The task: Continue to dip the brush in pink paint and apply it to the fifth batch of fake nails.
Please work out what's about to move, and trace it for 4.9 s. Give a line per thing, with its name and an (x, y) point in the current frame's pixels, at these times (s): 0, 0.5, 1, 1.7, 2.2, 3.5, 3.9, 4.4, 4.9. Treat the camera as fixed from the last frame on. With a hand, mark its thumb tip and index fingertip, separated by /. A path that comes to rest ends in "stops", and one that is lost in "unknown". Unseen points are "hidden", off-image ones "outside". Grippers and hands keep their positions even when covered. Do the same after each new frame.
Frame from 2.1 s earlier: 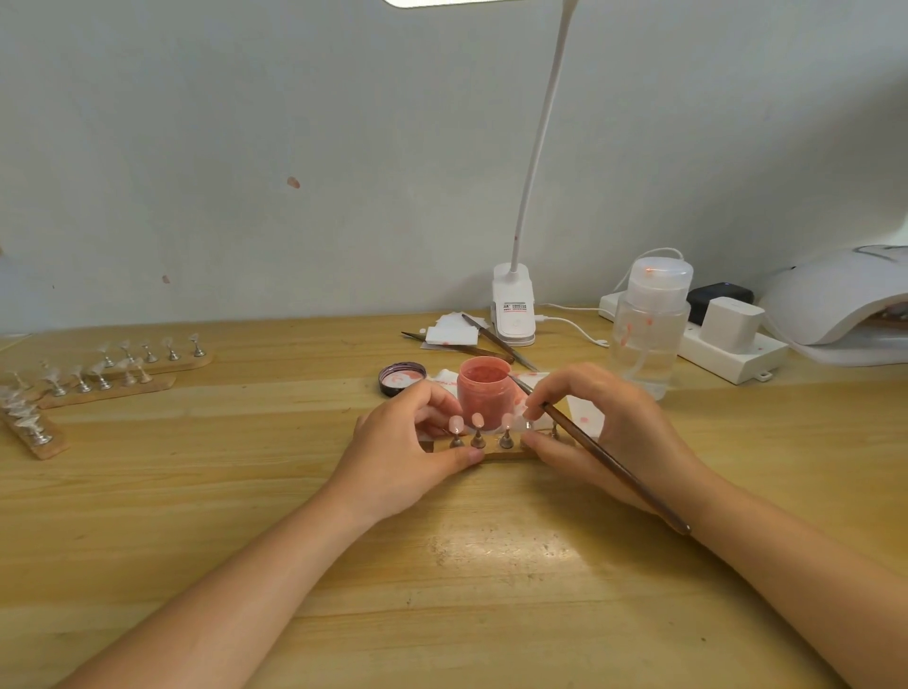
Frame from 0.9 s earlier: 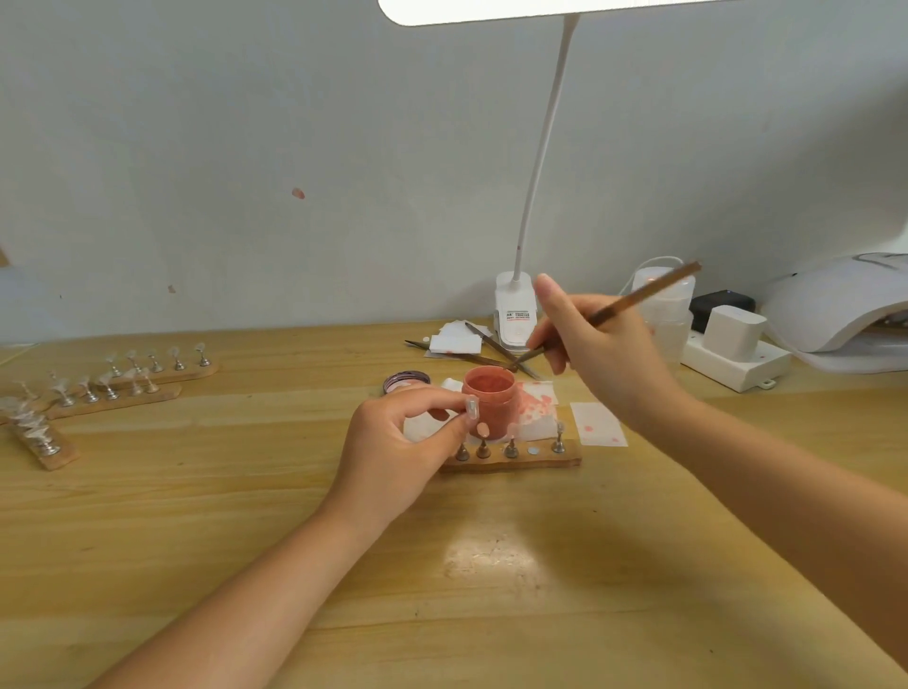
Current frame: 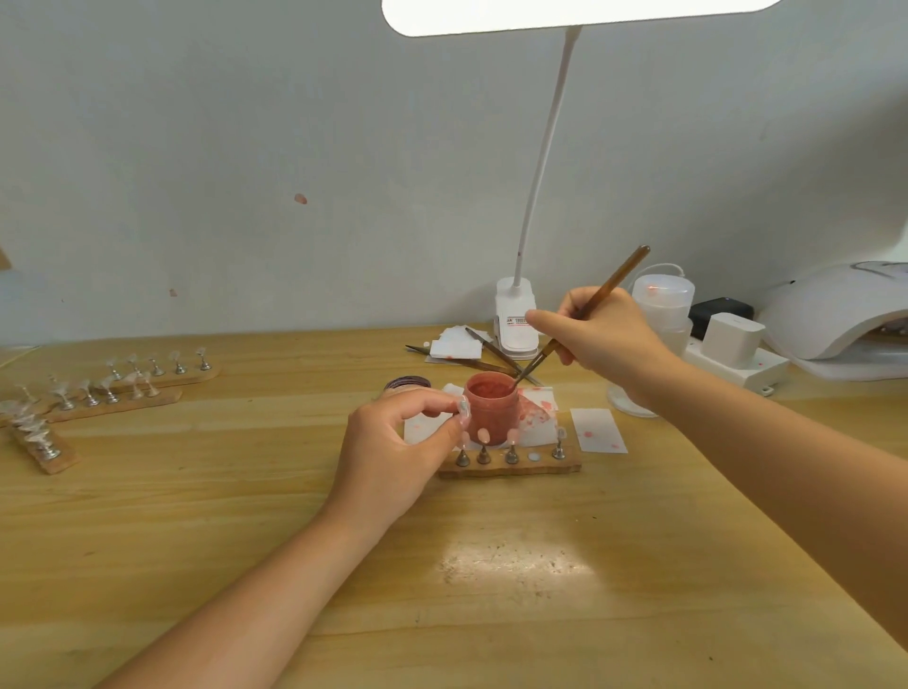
brown-handled nail brush: (582, 314) (632, 368) (621, 467) (605, 458) (602, 456) (599, 453) (622, 444) (600, 473) (613, 473)
fake nail on metal stand: (463, 406) (468, 406) (472, 411) (473, 418) stops
right hand: (525, 308)/(551, 334) (565, 321)/(535, 333) (540, 392)/(494, 442) (543, 388)/(493, 434) (540, 387)/(490, 429) (530, 386)/(487, 427) (547, 379)/(502, 443) (530, 395)/(490, 431) (537, 391)/(493, 436)

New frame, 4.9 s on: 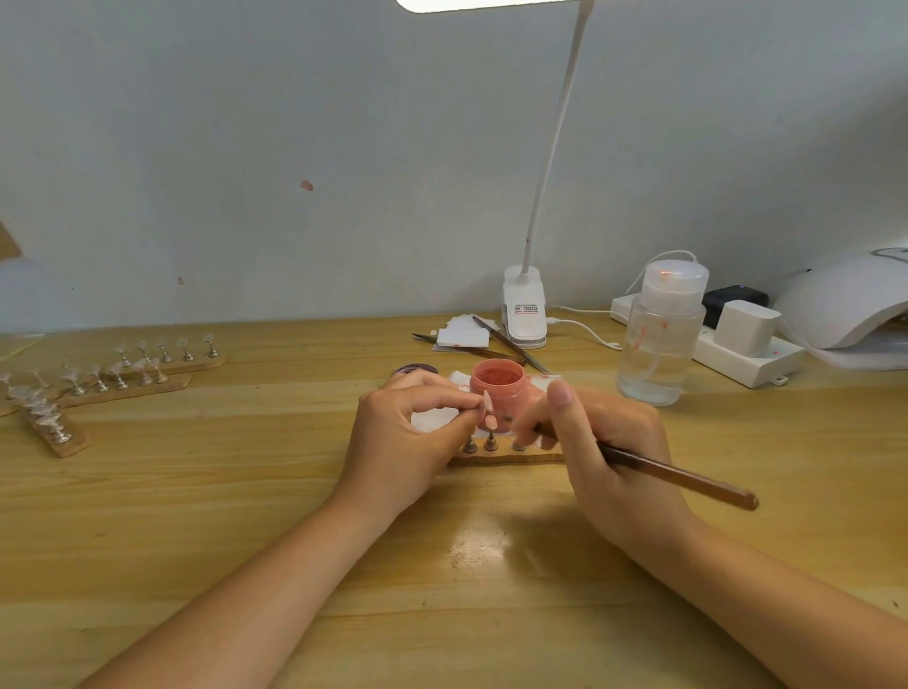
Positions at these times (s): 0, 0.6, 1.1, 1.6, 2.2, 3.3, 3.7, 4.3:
brown-handled nail brush: (624, 457) (614, 443) (640, 445) (599, 452) (601, 446) (574, 448) (583, 442) (614, 445)
fake nail on metal stand: (485, 403) (483, 406) (480, 399) (481, 393) (483, 397) (496, 412) (510, 405) (543, 435)
left hand: (480, 412)/(486, 395) (477, 414)/(484, 400) (476, 407)/(486, 389) (477, 396)/(497, 378) (474, 404)/(492, 388) (500, 410)/(512, 371) (518, 417)/(522, 389) (507, 454)/(487, 406)
right hand: (546, 374)/(501, 421) (536, 369)/(497, 418) (569, 370)/(512, 425) (535, 378)/(496, 414) (539, 374)/(497, 414) (478, 440)/(504, 398) (499, 413)/(512, 392) (533, 433)/(537, 414)

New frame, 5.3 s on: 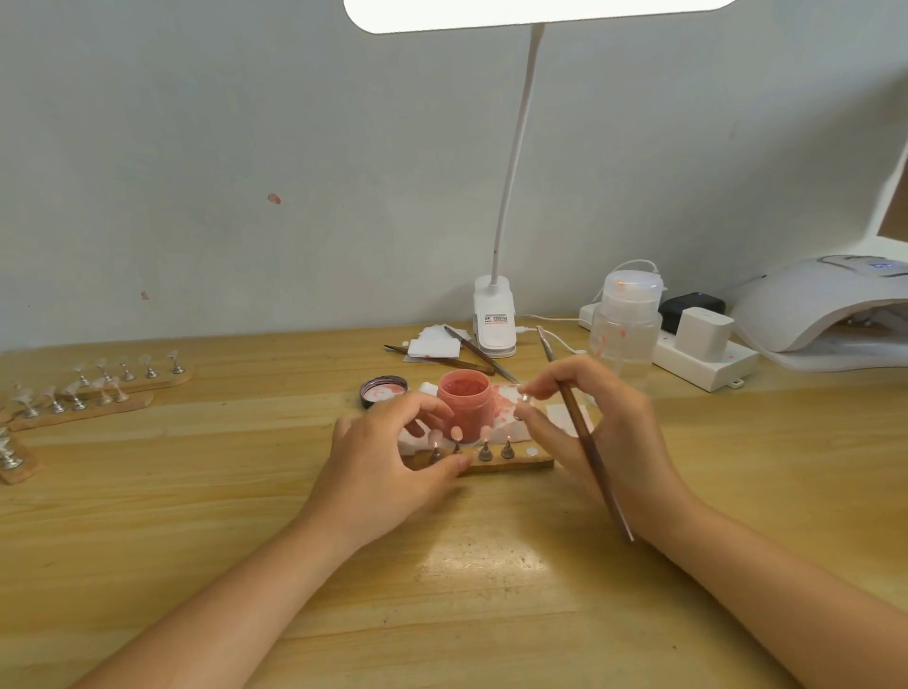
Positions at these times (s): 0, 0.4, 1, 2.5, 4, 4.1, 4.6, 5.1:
brown-handled nail brush: (585, 435) (532, 474) (568, 334) (587, 389) (570, 458) (588, 458) (589, 452) (583, 458)
fake nail on metal stand: (524, 402) (465, 430) (445, 411) (444, 409) (451, 417) stops
left hand: (481, 456)/(459, 423) (476, 441)/(479, 431) (449, 417)/(452, 378) (445, 420)/(449, 392) (451, 419)/(460, 394) (451, 421)/(460, 398) (450, 422)/(457, 407) (454, 424)/(455, 413)
right hand: (511, 408)/(524, 388) (455, 445)/(465, 413) (496, 309)/(476, 332) (502, 359)/(496, 351) (502, 391)/(472, 436) (510, 386)/(480, 440) (518, 387)/(486, 445) (520, 381)/(478, 423)

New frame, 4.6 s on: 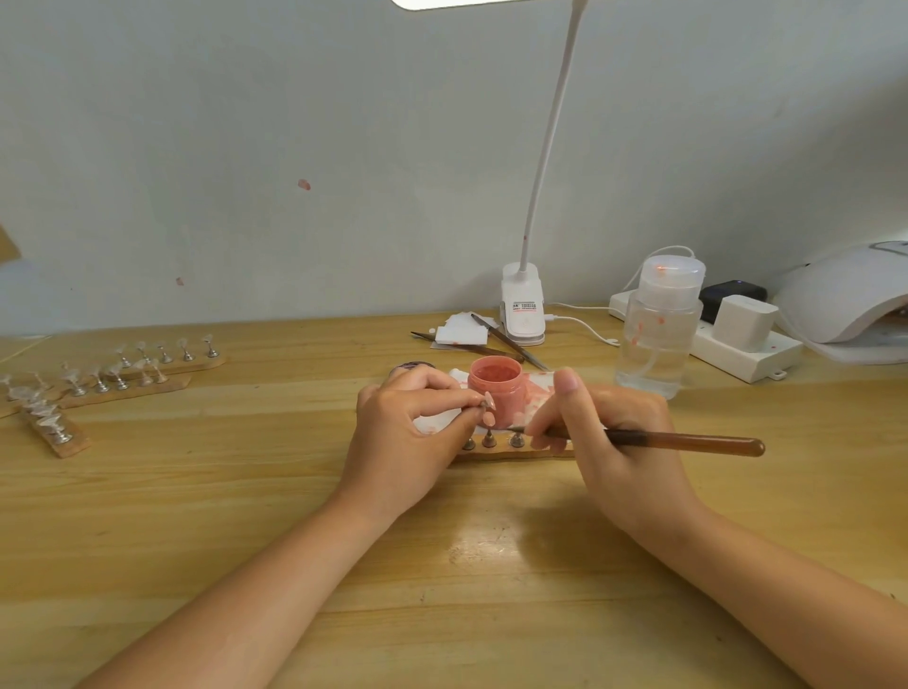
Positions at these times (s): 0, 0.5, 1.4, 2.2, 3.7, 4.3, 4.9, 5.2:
brown-handled nail brush: (631, 439) (624, 444) (607, 442) (617, 445) (626, 456) (623, 456) (611, 448) (608, 444)
right hand: (559, 371)/(522, 431) (560, 366)/(514, 408) (546, 374)/(506, 422) (534, 374)/(506, 430) (556, 379)/(510, 433) (555, 374)/(511, 427) (549, 373)/(506, 416) (550, 372)/(506, 419)

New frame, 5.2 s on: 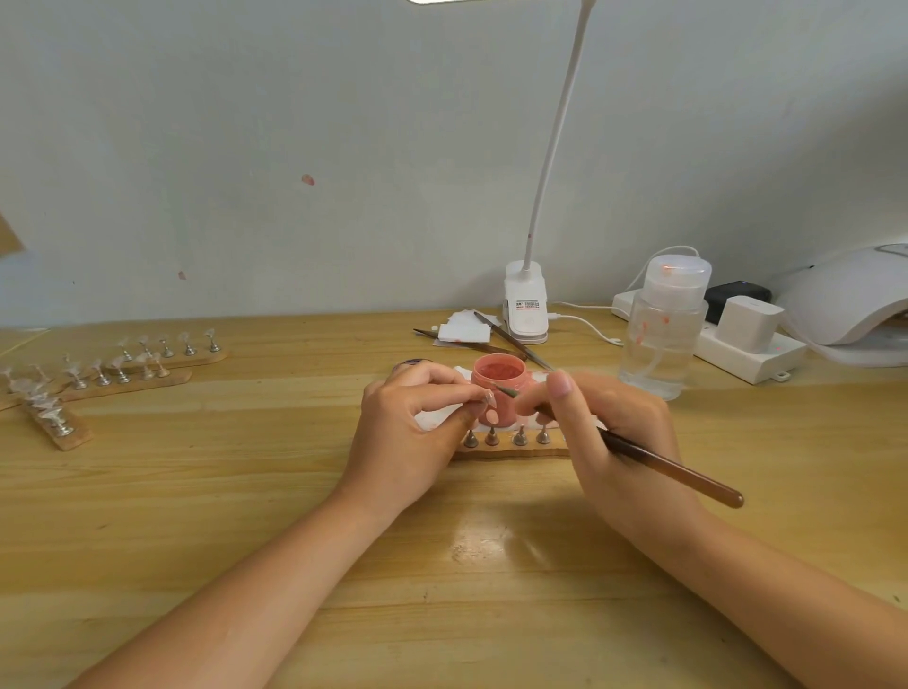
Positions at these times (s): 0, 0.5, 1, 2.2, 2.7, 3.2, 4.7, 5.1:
brown-handled nail brush: (614, 443) (637, 441) (634, 438) (579, 442) (656, 407) (650, 416) (592, 300) (628, 308)
fake nail on metal stand: (488, 398) (485, 397) (483, 396) (505, 413) (573, 408) (571, 433) (567, 423) (565, 423)
left hand: (483, 402)/(491, 386) (484, 402)/(492, 384) (489, 398)/(495, 383) (507, 423)/(516, 414) (524, 453)/(478, 399) (497, 452)/(486, 426) (493, 439)/(478, 434) (493, 434)/(479, 429)
right hand: (557, 370)/(511, 417) (575, 363)/(524, 417) (564, 366)/(519, 427) (493, 428)/(506, 401) (561, 400)/(578, 372) (572, 400)/(568, 377) (534, 278)/(570, 320) (567, 268)/(565, 310)

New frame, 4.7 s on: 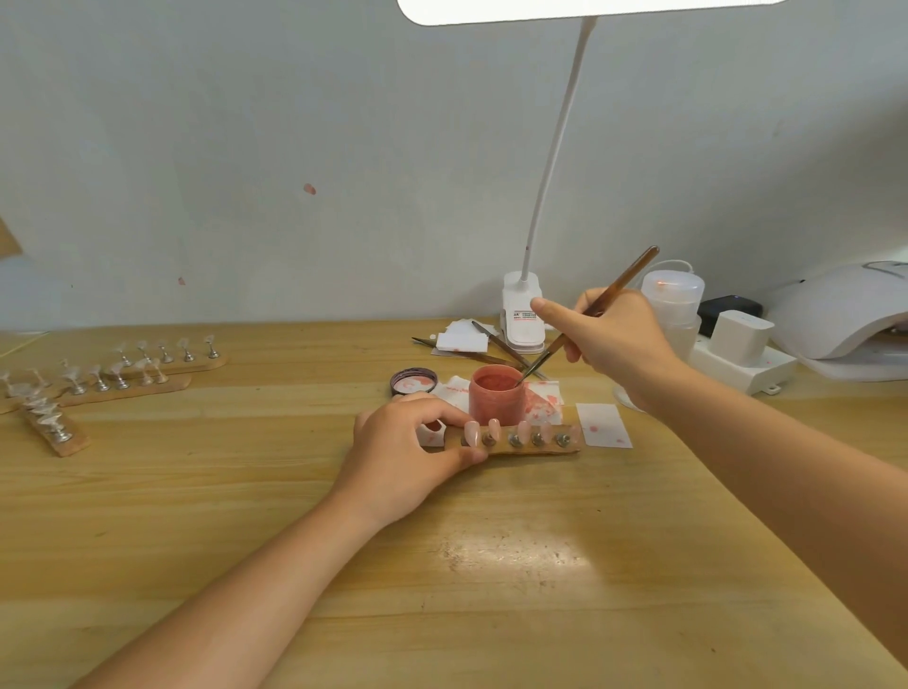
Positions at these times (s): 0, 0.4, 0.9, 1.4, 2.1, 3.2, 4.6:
brown-handled nail brush: (589, 314) (624, 325) (593, 477) (597, 464) (606, 468) (676, 431) (612, 484)
left hand: (491, 449)/(477, 445) (491, 444)/(477, 440) (492, 442)/(499, 417) (493, 444)/(494, 418) (493, 443)/(494, 418) (492, 447)/(488, 439) (503, 431)/(505, 406)
right hand: (532, 292)/(567, 334) (565, 284)/(562, 325) (532, 400)/(499, 444) (526, 401)/(501, 445) (540, 394)/(509, 450) (595, 364)/(579, 411) (537, 404)/(511, 442)

